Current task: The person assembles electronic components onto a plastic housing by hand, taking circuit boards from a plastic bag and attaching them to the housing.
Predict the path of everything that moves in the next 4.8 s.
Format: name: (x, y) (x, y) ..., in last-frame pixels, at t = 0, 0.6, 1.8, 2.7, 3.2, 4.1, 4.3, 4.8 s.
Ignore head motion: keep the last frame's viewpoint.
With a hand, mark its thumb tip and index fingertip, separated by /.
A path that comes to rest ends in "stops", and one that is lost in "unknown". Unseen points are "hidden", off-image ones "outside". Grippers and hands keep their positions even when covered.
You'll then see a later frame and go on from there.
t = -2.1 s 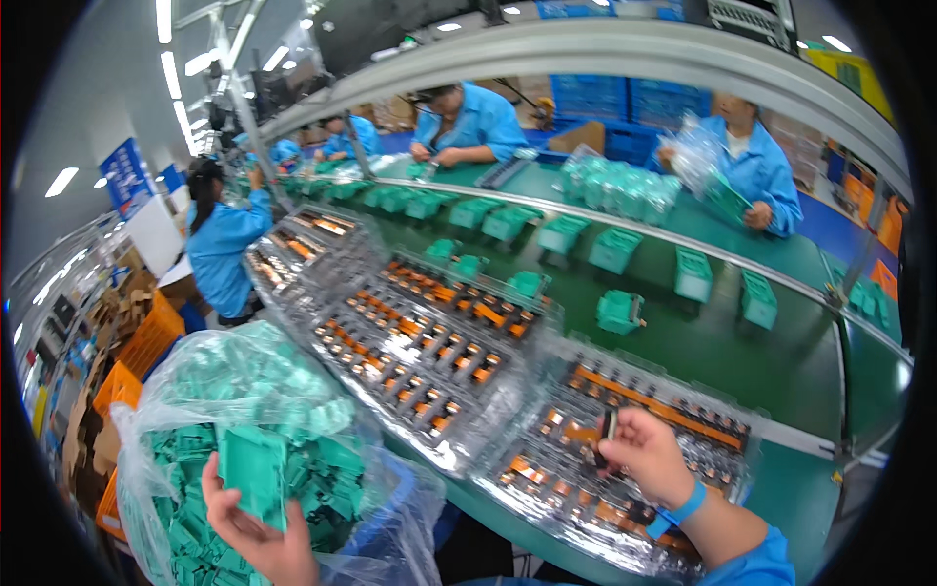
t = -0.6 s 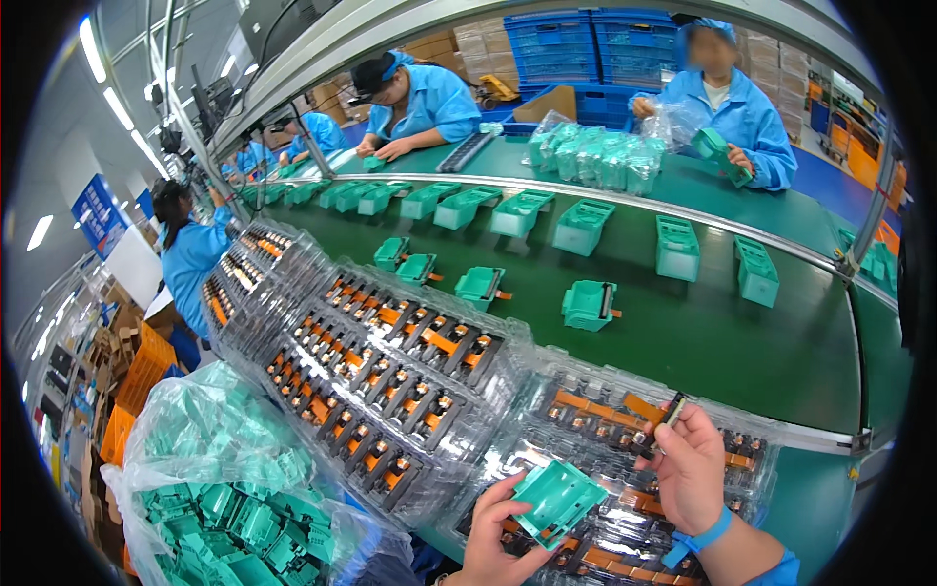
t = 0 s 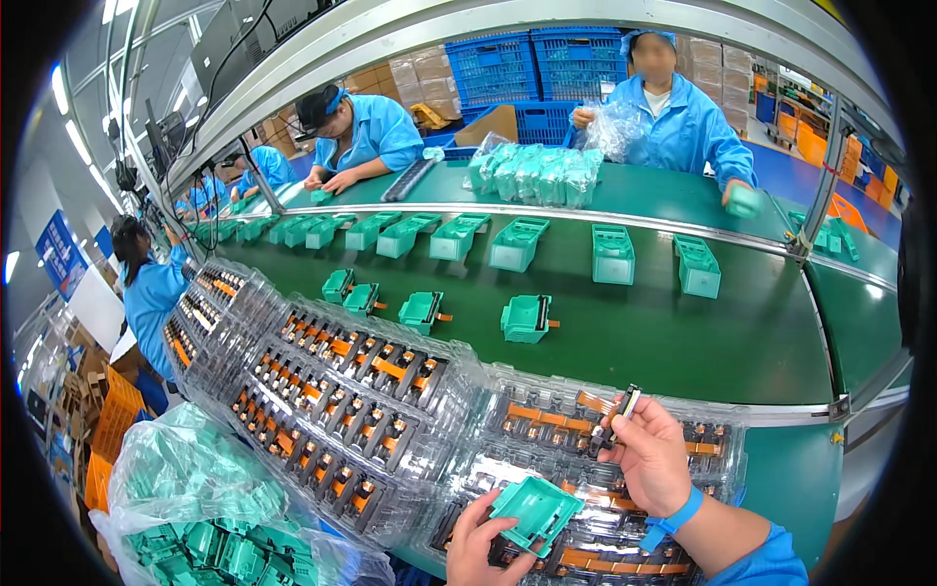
black component with orange ribbon cable: (619, 418) (615, 420) (636, 408) (648, 399) (682, 431) (561, 466) (562, 465) (591, 442)
left hand: (530, 550)/(509, 520) (534, 549)/(517, 522) (536, 552)/(511, 524) (516, 553)/(494, 523) (517, 565)/(489, 529) (518, 556)/(496, 527) stops
right hand: (619, 420)/(616, 402) (616, 421)/(614, 407) (633, 414)/(637, 390) (639, 405)/(662, 358) (671, 441)/(680, 419) (556, 482)/(557, 454) (556, 480)/(558, 452) (582, 457)/(581, 426)

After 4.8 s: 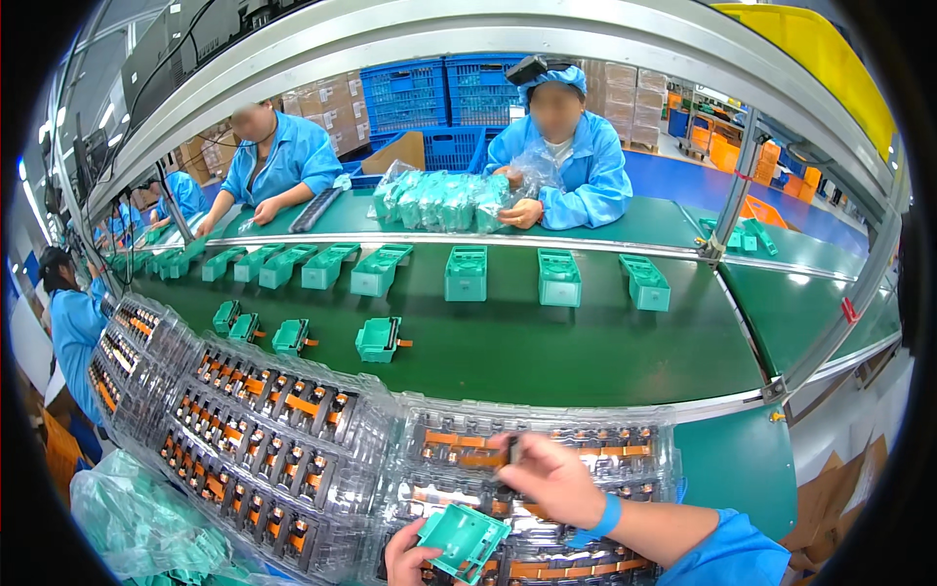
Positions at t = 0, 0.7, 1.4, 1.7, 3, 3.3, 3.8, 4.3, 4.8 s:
green plastic housing: (461, 542) (449, 540) (427, 537) (431, 531) (440, 530) (445, 531) (438, 523) (442, 531) (443, 537)
black component with orange ribbon cable: (511, 460) (555, 416) (514, 491) (482, 537) (565, 466) (494, 541) (481, 499) (477, 505) (477, 511)
left hand: (469, 571)/(436, 547) (465, 578)/(421, 551) (451, 572)/(401, 551) (452, 562)/(408, 541) (457, 562)/(424, 546) (461, 563)/(430, 548) (462, 557)/(430, 535) (467, 561)/(438, 541) (446, 562)/(419, 546)
right hand: (505, 475)/(499, 445) (555, 419)/(550, 396) (510, 505)/(499, 485) (484, 545)/(465, 521) (553, 469)/(569, 421) (490, 553)/(483, 532) (479, 509)/(462, 493) (475, 514)/(462, 502) (476, 522)/(469, 510)

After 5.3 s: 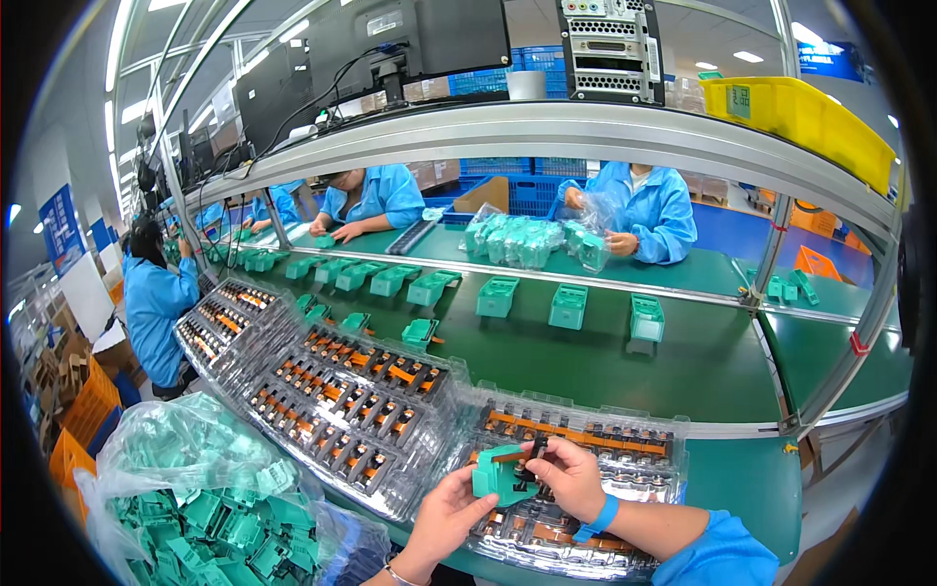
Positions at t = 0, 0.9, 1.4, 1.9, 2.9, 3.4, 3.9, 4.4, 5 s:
green plastic housing: (504, 473) (463, 480) (476, 491) (478, 490) (488, 492) (497, 442) (453, 450) (440, 424) (512, 356)
black component with orange ribbon cable: (534, 457) (518, 476) (509, 475) (512, 477) (513, 479) (526, 444) (484, 454) (471, 433) (538, 359)
left hand: (495, 497)/(483, 466) (470, 514)/(450, 496) (477, 524)/(459, 504) (473, 522)/(457, 502) (483, 524)/(467, 506) (572, 538)/(554, 491) (586, 526)/(591, 500) (590, 536)/(592, 514) (536, 551)/(531, 522)
right hand: (529, 466)/(524, 449) (523, 488)/(521, 468) (518, 481)/(516, 475) (523, 482)/(520, 477) (514, 491)/(518, 481) (524, 458)/(533, 442) (478, 467)/(489, 448) (467, 446)/(465, 440) (532, 363)/(538, 361)

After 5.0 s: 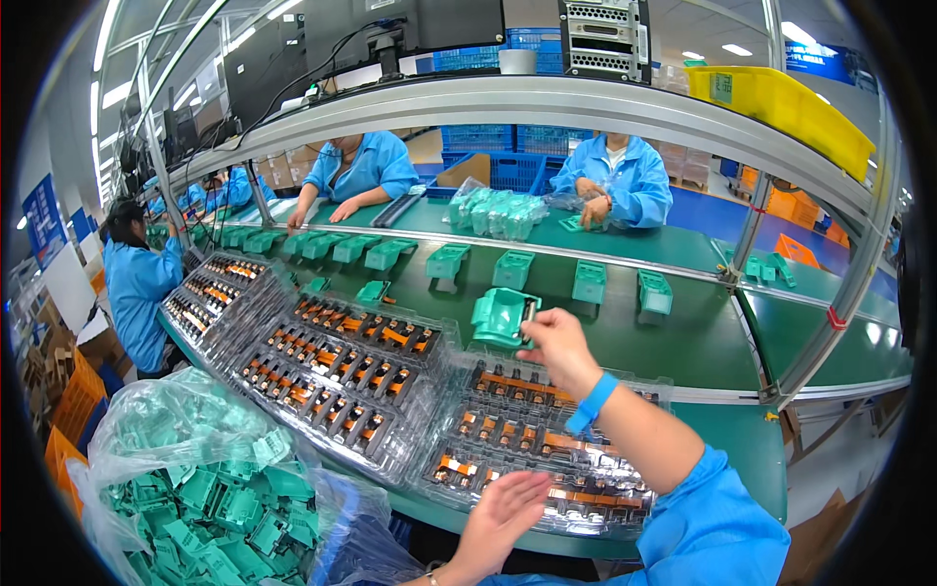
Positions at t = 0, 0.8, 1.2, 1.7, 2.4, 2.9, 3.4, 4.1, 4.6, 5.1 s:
green plastic housing: (504, 318) (511, 329) (495, 322) (460, 314) stops
black component with orange ribbon cable: (529, 321) (528, 329) (511, 325) (472, 316) stops
green plastic housing: hidden hidden hidden hidden (205, 564) (205, 564) (229, 559) (234, 556) (372, 514) (435, 435)
black component with orange ribbon cable: (444, 469) (444, 469) (444, 469) (444, 469) (446, 472) (437, 473) (438, 472) (483, 445) (500, 431) (518, 411)
left hand: (538, 504)/(531, 476) (363, 547)/(350, 527) (366, 546)/(355, 528) (391, 548)/(381, 524) (349, 575)/(345, 570) (247, 572)/(196, 547) (235, 580)/(207, 550) (237, 582)/(205, 545) (351, 544)/(340, 501) (430, 466)/(429, 450)
right hand: (524, 323)/(529, 321) (525, 326)/(526, 327) (505, 329)/(509, 327) (508, 334)/(509, 324) (452, 484)/(447, 457) (443, 489)/(433, 465) (443, 484)/(433, 463) (484, 429)/(482, 430) (505, 430)/(497, 434) (522, 413)/(519, 409)

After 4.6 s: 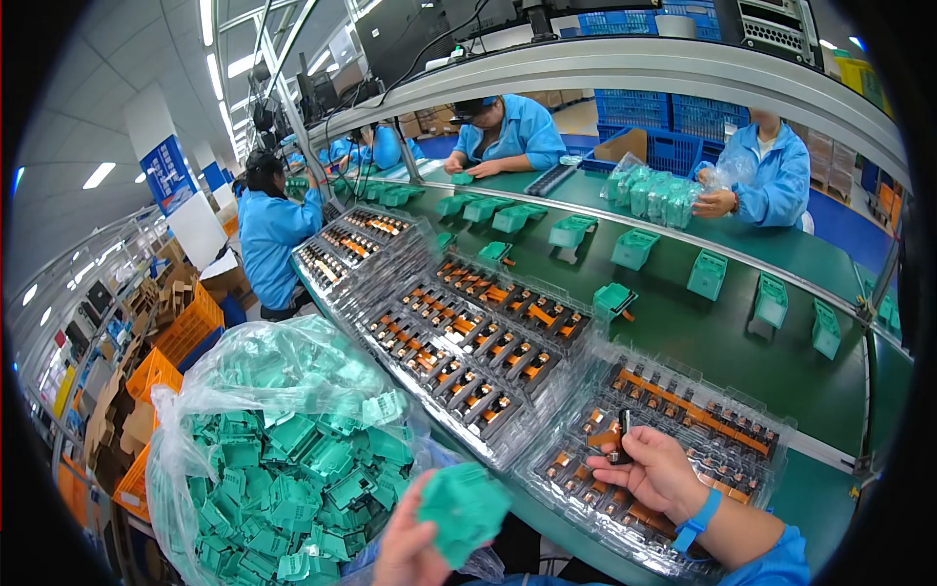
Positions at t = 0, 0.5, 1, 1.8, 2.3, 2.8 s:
green plastic housing: (463, 511) (552, 438) (575, 444) (598, 451) (603, 454) (612, 475)
black component with orange ribbon cable: (621, 438) (647, 423) (624, 443) (620, 448) (627, 450) (633, 469)
left hand: (428, 526)/(434, 478) (539, 461)/(544, 443) (563, 463)/(546, 441) (582, 481)/(562, 466) (568, 446)/(576, 424) (584, 457)/(596, 447)
right hand: (626, 438)/(617, 441) (651, 426)/(648, 421) (623, 458)/(632, 447) (616, 456)/(620, 448) (629, 452)/(630, 445) (623, 465)/(618, 455)

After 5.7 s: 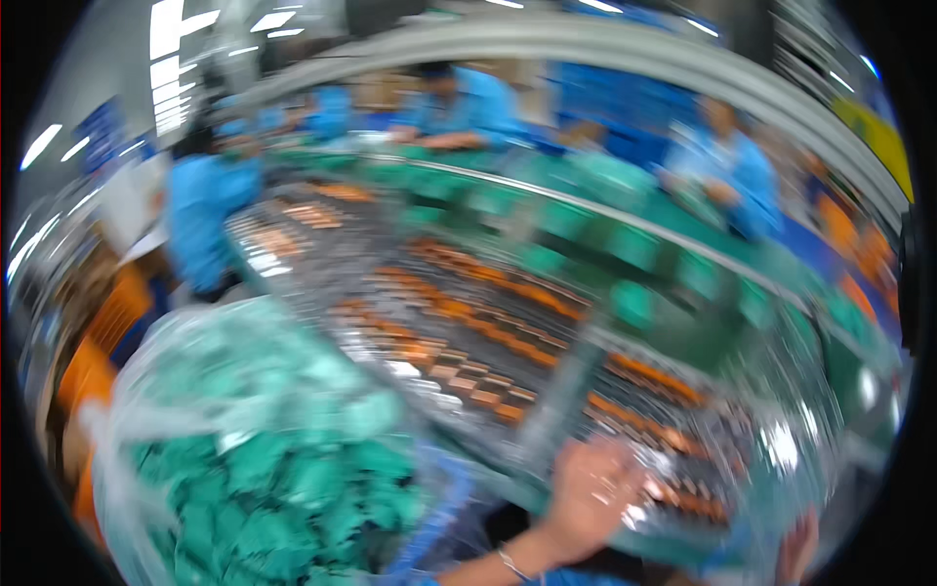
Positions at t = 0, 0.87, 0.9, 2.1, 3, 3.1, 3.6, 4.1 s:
clear plastic tray: (710, 447) outside outside hidden hidden hidden outside hidden
left hand: (632, 492)/(637, 469) (618, 484)/(630, 463) (622, 487)/(633, 467) (617, 506)/(621, 486) (607, 512)/(619, 488) (590, 507)/(600, 483) (626, 503)/(617, 477) (606, 501)/(620, 482)

